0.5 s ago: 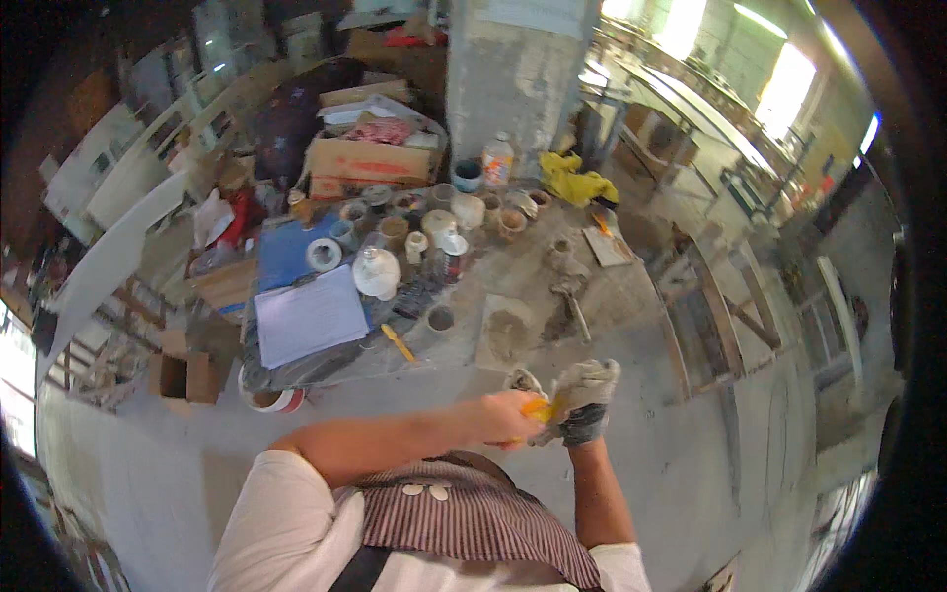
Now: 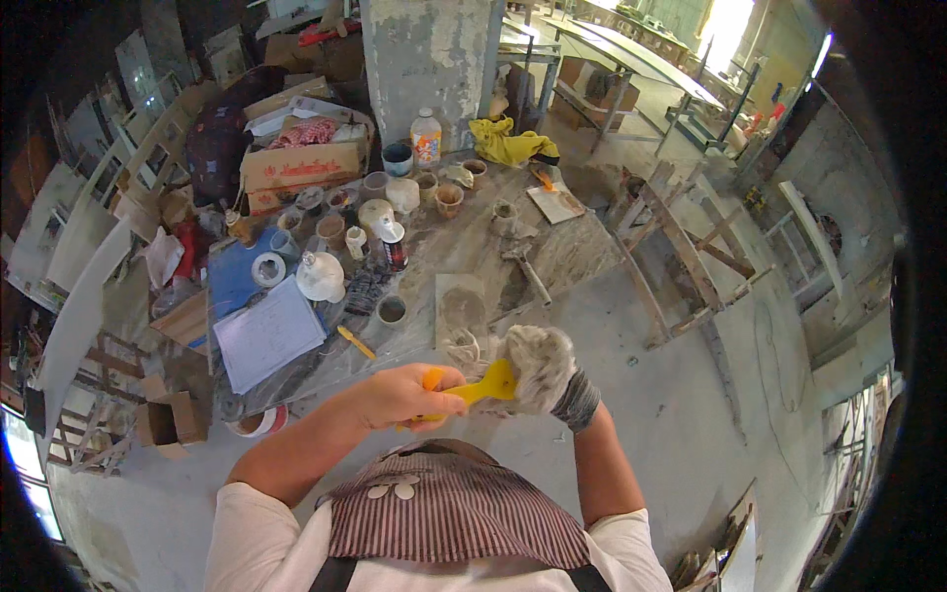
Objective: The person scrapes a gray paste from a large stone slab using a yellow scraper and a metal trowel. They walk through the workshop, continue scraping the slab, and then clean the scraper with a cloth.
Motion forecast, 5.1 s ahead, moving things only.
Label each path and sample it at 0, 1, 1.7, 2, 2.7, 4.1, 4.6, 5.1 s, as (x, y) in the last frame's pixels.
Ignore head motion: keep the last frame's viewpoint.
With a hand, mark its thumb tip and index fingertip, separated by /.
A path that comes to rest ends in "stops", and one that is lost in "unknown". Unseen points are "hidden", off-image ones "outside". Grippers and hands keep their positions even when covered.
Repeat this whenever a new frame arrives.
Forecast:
yellow plastic scrapers: (476, 389) (512, 409) (479, 396) (464, 403) (489, 400) (620, 294) (639, 254) (639, 221)
dirty off-white cloth: (525, 363) (525, 357) (515, 393) (497, 400) (519, 377) (644, 368) (693, 272) (718, 151)
left hand: (462, 405)/(463, 410) (505, 421)/(510, 410) (462, 399)/(479, 371) (458, 414)/(461, 403) (497, 413)/(493, 417) (620, 311)/(623, 312) (641, 264)/(644, 265) (646, 226)/(647, 230)
right hand: (505, 389)/(507, 349) (537, 358)/(537, 337) (497, 396)/(491, 368) (495, 407)/(488, 383) (508, 376)/(507, 351) (654, 369)/(655, 363) (707, 274)/(703, 274) (731, 151)/(728, 146)

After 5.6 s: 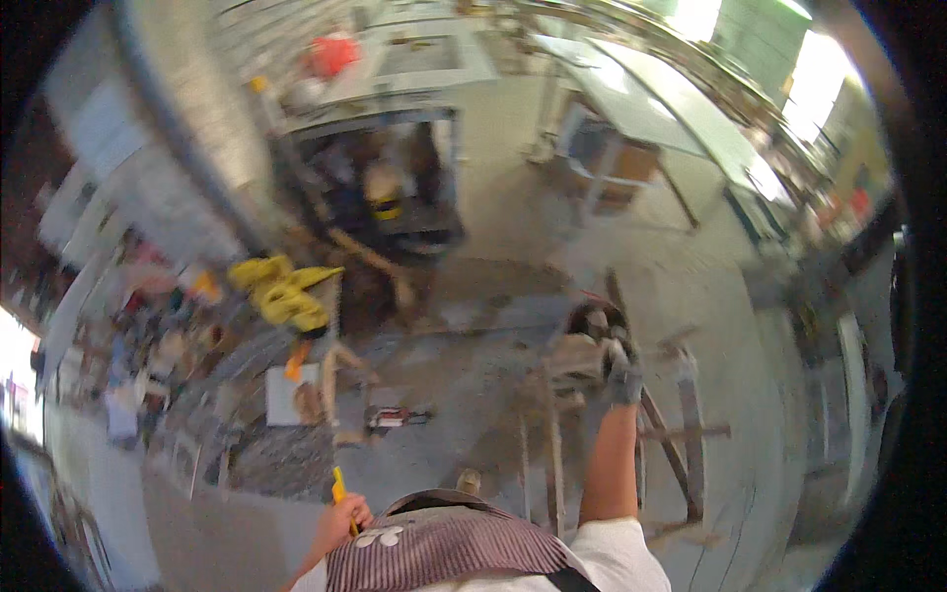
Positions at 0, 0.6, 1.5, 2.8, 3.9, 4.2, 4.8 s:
yellow plastic scrapers: (340, 491) (275, 529) outside (169, 444) (162, 450) stops
left hand: (360, 496)/(355, 510) (309, 521)/(319, 518) (233, 582)/(237, 579) (186, 456)/(182, 447) (94, 454)/(107, 446) (114, 493)/(145, 503) outside
right hand: (614, 345)/(614, 335) (391, 470)/(398, 474) (279, 533)/(284, 528) (251, 516)/(261, 512) (218, 528)/(227, 523) (173, 533)/(177, 508) (232, 557)/(242, 540)

